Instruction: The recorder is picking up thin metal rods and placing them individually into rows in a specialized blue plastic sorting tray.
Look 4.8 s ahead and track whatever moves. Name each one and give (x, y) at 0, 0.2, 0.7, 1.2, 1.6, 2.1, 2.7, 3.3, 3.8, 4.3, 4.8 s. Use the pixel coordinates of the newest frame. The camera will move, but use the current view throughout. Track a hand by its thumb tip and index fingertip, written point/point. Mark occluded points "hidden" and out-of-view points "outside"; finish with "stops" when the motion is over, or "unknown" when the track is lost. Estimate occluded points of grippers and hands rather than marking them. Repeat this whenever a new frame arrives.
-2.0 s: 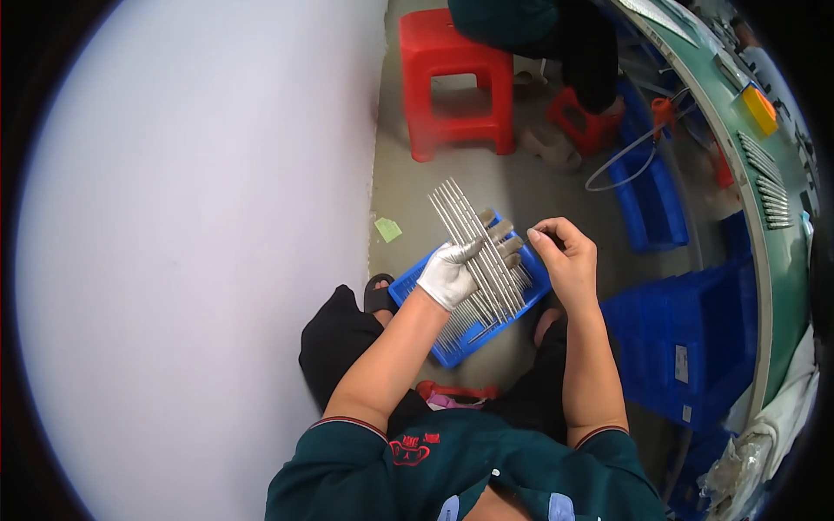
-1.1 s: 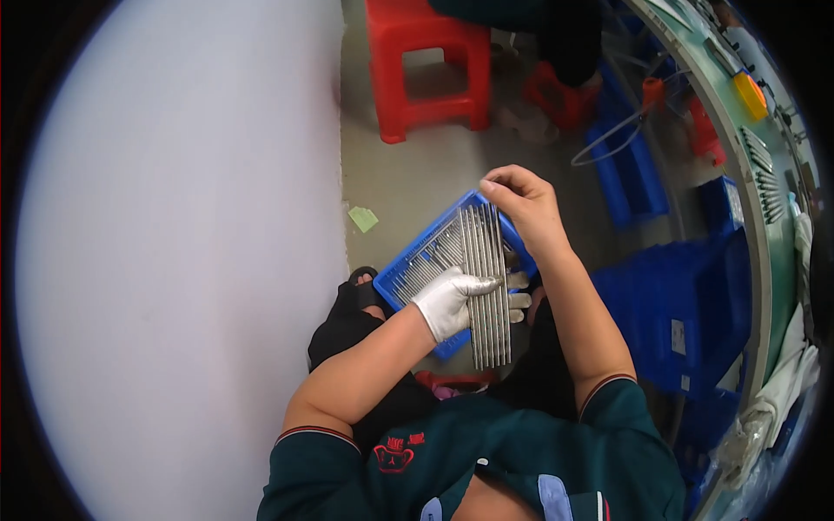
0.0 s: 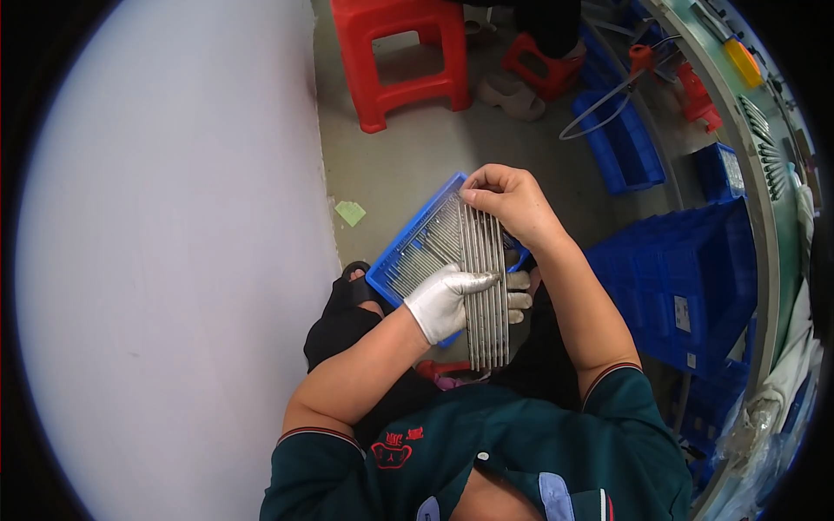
bunch of thin metal rods: (485, 288) (485, 287) (485, 287) (485, 287) (485, 288) (481, 282) (478, 280) (477, 281) (474, 279) stops

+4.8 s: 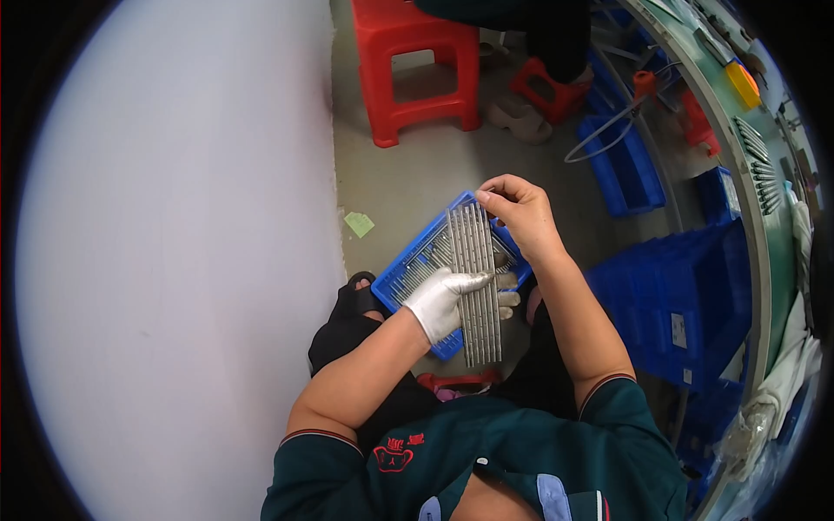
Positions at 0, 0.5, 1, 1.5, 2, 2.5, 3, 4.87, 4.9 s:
bunch of thin metal rods: (476, 284) (473, 275) (464, 263) stops
small thin metal pin: (476, 195) (484, 186) (472, 206) (459, 216) (464, 209) (459, 215) (453, 216) stops
left hand: (487, 272)/(500, 259) (488, 271)/(499, 254) (478, 261)/(483, 242) (478, 261)/(479, 243) (476, 259)/(479, 241) (476, 253)/(476, 240) (478, 257)/(478, 242) stops
right hand: (478, 194)/(477, 194) (493, 183)/(492, 183) (481, 206)/(486, 201) (474, 214)/(476, 211) (475, 209)/(478, 206) (470, 215)/(471, 212) (466, 215)/(467, 212) stops

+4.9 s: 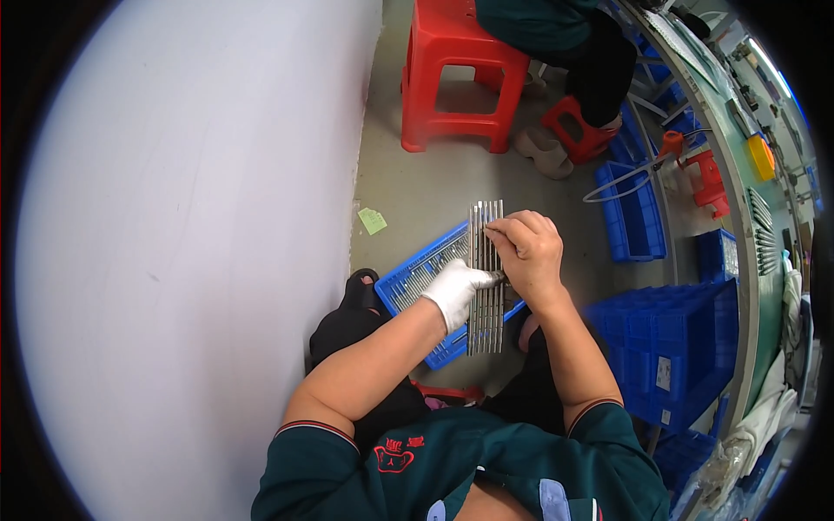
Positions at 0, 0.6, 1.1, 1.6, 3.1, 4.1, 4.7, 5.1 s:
right hand: (494, 232)/(497, 228) (498, 232)/(502, 228) (495, 235)/(497, 232) (489, 241)/(492, 238) (489, 236)/(492, 232) (475, 242)/(476, 241) (494, 233)/(495, 228) (491, 236)/(494, 232)

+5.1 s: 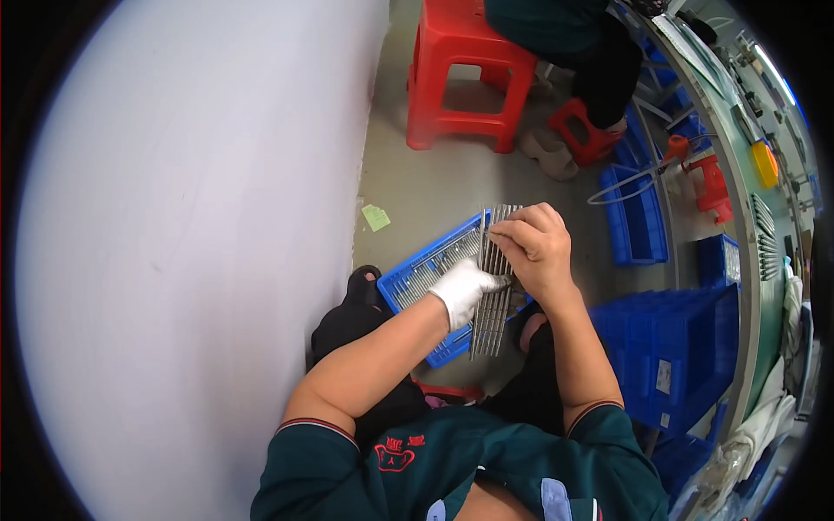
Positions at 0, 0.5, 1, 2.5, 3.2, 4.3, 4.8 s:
left hand: (509, 282)/(514, 264) (501, 271)/(510, 256) (504, 267)/(508, 252) (496, 271)/(506, 251) (502, 272)/(510, 254) (496, 266)/(504, 249) (496, 269)/(503, 251)

